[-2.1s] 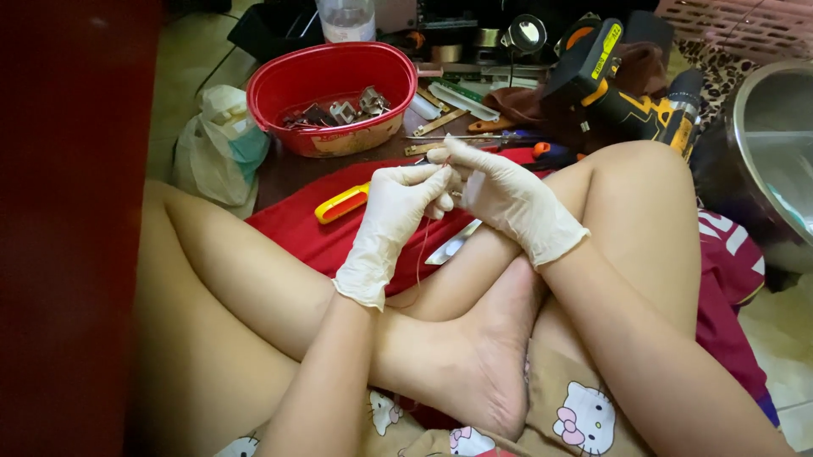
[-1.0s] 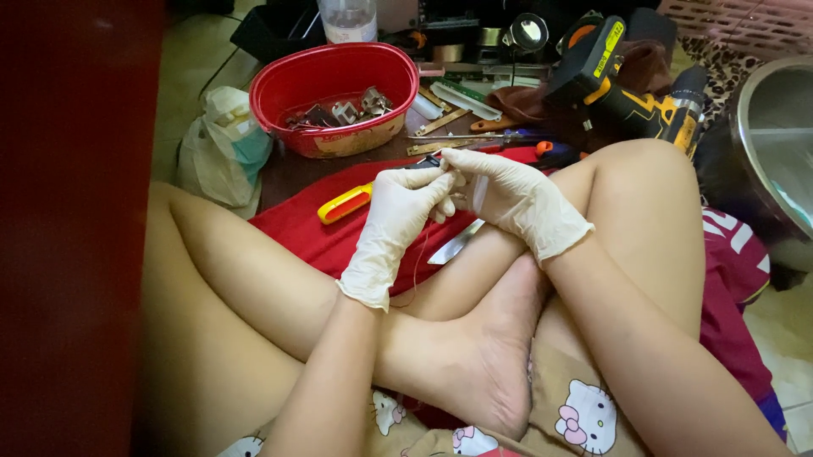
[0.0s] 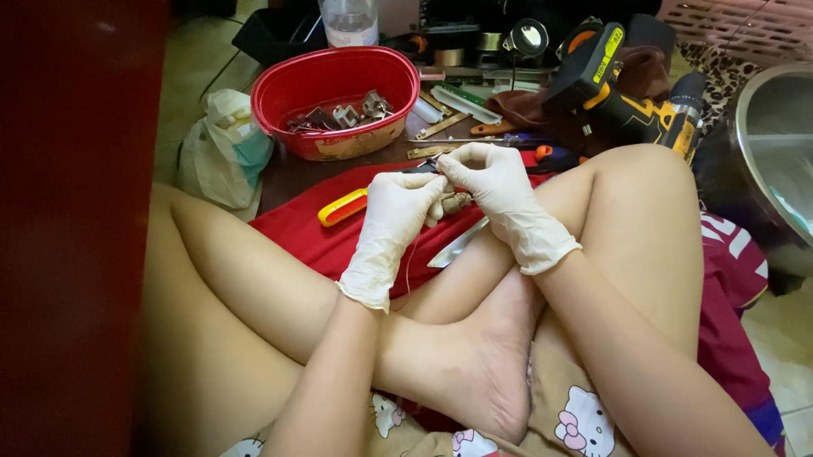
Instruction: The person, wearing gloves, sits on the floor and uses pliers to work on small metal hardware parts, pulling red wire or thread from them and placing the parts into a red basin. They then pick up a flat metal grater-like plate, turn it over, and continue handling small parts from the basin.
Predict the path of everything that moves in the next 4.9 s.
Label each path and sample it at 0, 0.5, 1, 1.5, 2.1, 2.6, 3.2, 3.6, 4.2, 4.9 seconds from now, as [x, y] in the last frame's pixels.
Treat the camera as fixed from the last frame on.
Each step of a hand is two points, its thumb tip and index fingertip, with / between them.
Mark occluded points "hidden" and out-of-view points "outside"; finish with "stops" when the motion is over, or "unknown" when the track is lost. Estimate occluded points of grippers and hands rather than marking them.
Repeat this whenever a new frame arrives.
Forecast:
thin red wire: [417, 241] [411, 244] [423, 235] [457, 212] [475, 190] [476, 197] [488, 198] [476, 188] [488, 196] [476, 200]
left hand: [442, 181]/[443, 180] [442, 181]/[444, 175] [455, 183]/[464, 184] [465, 197]/[475, 206] [478, 176]/[469, 212] [479, 225]/[464, 243] [480, 221]/[483, 238] [471, 180]/[476, 211] [486, 206]/[481, 213] [474, 196]/[482, 211]
right hand: [436, 156]/[441, 162] [431, 155]/[437, 161] [448, 138]/[452, 150] [487, 120]/[477, 138] [504, 114]/[494, 140] [533, 104]/[516, 118] [547, 104]/[533, 120] [513, 107]/[496, 122] [510, 114]/[494, 131] [500, 118]/[486, 134]

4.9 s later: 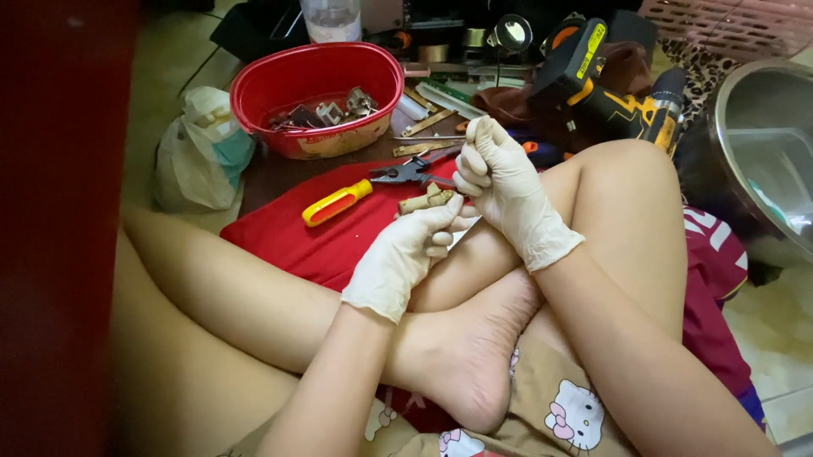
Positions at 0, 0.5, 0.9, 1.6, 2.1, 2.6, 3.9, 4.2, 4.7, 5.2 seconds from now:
thin red wire: [464, 199] [477, 200] [472, 182] [461, 149] [469, 142] [477, 140] [452, 135] [461, 133] [460, 135] [468, 135]
left hand: [461, 196]/[470, 211] [473, 200]/[479, 221] [430, 217]/[438, 215] [444, 181]/[456, 200] [446, 193]/[455, 209] [443, 191]/[459, 215] [434, 185]/[445, 194] [436, 189]/[446, 204] [443, 195]/[449, 213] [442, 200]/[449, 216]
right hand: [487, 116]/[473, 133] [505, 109]/[491, 127] [521, 101]/[484, 102] [461, 130]/[460, 132] [472, 130]/[470, 131] [486, 118]/[481, 119] [428, 153]/[431, 150] [439, 143]/[438, 137] [449, 144]/[449, 144] [471, 127]/[459, 136]

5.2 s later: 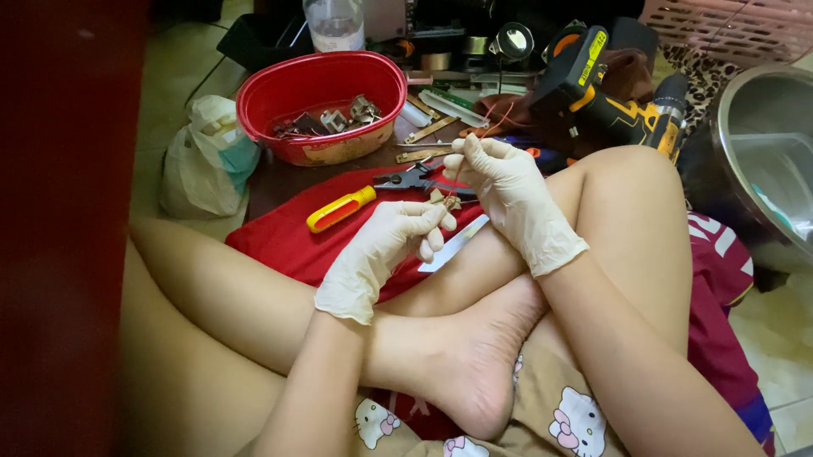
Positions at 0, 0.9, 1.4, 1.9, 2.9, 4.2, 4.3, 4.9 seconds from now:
thin red wire: [467, 142] [433, 141] [446, 159] [449, 163] [428, 147] [392, 177] [393, 177] [386, 183]
left hand: [442, 206]/[449, 222] [427, 166]/[440, 174] [433, 187]/[431, 179] [438, 191]/[437, 183] [399, 157]/[400, 140] [388, 165]/[401, 154] [386, 166]/[401, 155] [377, 162]/[391, 160]
right hand: [470, 134]/[459, 143] [444, 139]/[432, 141] [449, 136]/[435, 149] [458, 134]/[442, 134] [478, 130]/[461, 122] [408, 190]/[411, 208] [404, 193]/[409, 210] [397, 193]/[406, 202]

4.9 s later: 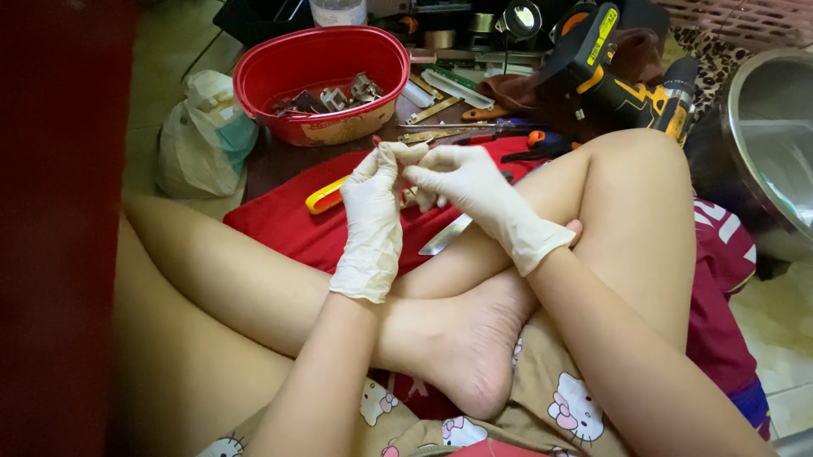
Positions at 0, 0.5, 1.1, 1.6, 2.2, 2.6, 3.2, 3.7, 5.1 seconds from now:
thin red wire: [391, 165] [425, 184] [444, 170] [457, 171] [463, 169] [462, 170] [452, 144] [458, 130] [455, 132]
left hand: [383, 144]/[397, 142] [430, 156]/[439, 172] [447, 158]/[448, 184] [446, 160]/[470, 183] [468, 193]/[477, 205] [463, 198]/[473, 207] [452, 170]/[467, 169] [460, 176]/[452, 168] [441, 181]/[440, 197]
right hand: [404, 175]/[412, 185] [421, 143]/[414, 147] [443, 143]/[442, 160] [479, 111]/[470, 130] [469, 116]/[462, 136] [470, 124]/[462, 141] [466, 108]/[450, 117] [449, 126]/[446, 131] [431, 136]/[434, 133]

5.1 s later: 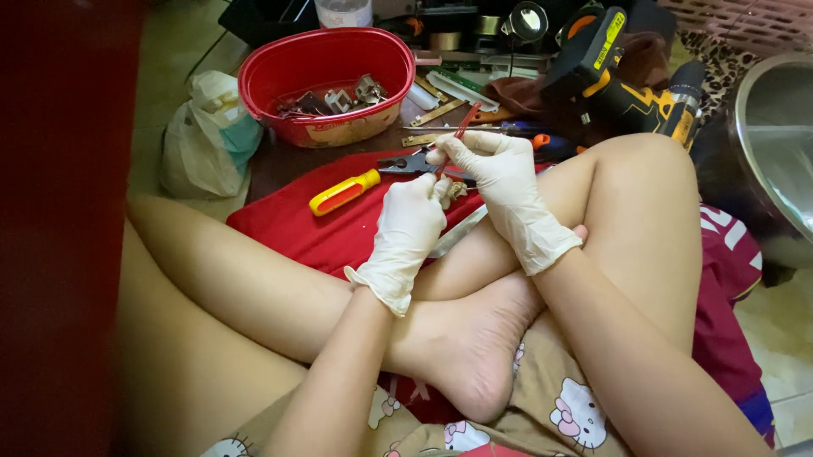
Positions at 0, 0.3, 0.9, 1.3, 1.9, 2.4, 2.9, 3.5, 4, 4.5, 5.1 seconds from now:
thin red wire: [459, 135] [452, 143] [459, 134] [469, 134] [448, 142] [443, 148] [432, 147] [422, 151] [423, 149] [450, 143] [447, 143]
left hand: [444, 184]/[442, 199] [447, 183]/[446, 205] [446, 177]/[455, 198] [420, 150]/[447, 149] [421, 146]/[426, 140] [430, 154]/[430, 144] [444, 153]/[433, 154] [437, 156]/[424, 156] [431, 163]/[424, 167] [443, 160]/[452, 151] [447, 164]/[450, 159]
right hand: [436, 138]/[438, 136] [430, 138]/[436, 129] [443, 129]/[445, 114] [484, 109]/[478, 105] [477, 117]/[465, 110] [468, 114]/[450, 114] [435, 131]/[429, 138] [414, 156]/[410, 146] [419, 154]/[404, 158] [461, 113]/[444, 115] [444, 126]/[426, 130]

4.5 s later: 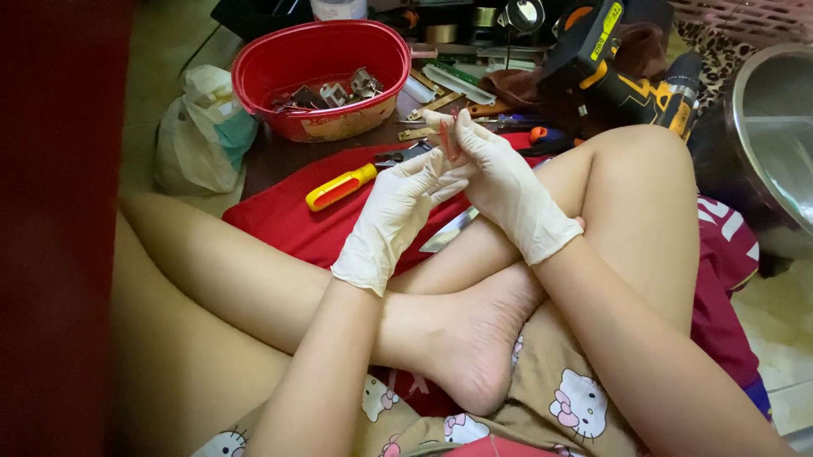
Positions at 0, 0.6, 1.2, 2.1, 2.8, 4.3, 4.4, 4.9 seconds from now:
thin red wire: [448, 137] [445, 137] [439, 140] [451, 137] [424, 128] [403, 143] stops
left hand: [441, 154]/[450, 146] [445, 158]/[448, 153] [449, 161]/[448, 155] [458, 166]/[455, 162] [429, 145]/[428, 148] [382, 133]/[386, 122] [384, 135]/[388, 126] [376, 133]/[384, 137]
right hand: [459, 106]/[442, 109] [442, 120]/[424, 124] [433, 129]/[416, 130] [418, 141]/[415, 144] [427, 133]/[429, 114] [422, 143]/[418, 138] [420, 149]/[416, 144] [423, 147]/[428, 153]

